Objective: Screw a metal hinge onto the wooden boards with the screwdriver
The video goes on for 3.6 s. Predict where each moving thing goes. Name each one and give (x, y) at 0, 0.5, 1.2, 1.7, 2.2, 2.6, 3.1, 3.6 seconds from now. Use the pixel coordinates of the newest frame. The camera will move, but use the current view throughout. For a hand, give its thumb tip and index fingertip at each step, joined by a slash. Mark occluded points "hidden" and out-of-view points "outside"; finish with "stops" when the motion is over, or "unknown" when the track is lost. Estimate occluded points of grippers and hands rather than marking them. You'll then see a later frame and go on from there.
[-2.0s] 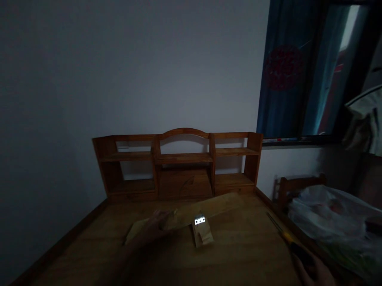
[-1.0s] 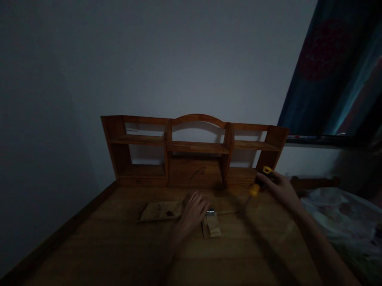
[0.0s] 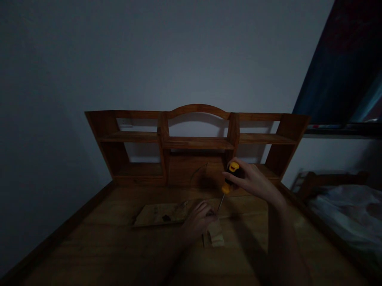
right hand: (225, 174)/(229, 173) (231, 173)/(236, 171) stops

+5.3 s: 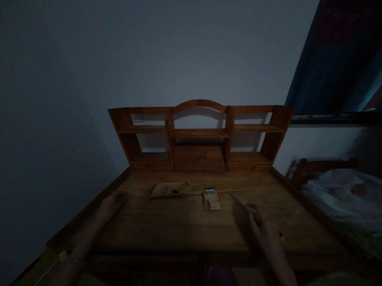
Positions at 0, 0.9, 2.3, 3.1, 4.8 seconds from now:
left hand: (129, 195)/(128, 194) (206, 191)/(210, 192) (207, 193)/(209, 191) (207, 193)/(208, 192) (206, 194)/(210, 188)
right hand: (250, 214)/(247, 207) (215, 199)/(216, 195) stops

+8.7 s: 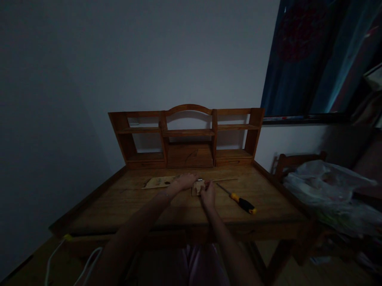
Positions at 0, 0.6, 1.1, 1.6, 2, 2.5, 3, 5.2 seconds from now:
small wooden block: (198, 188) (198, 189) (198, 188) (198, 188) (198, 188) (198, 189) (198, 189) (118, 197)

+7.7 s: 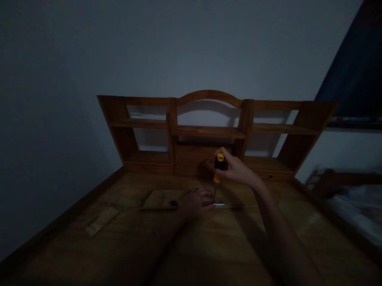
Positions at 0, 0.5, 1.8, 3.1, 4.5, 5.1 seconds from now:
left hand: (215, 207)/(215, 203) (215, 207)/(216, 202) (213, 198)/(214, 198) stops

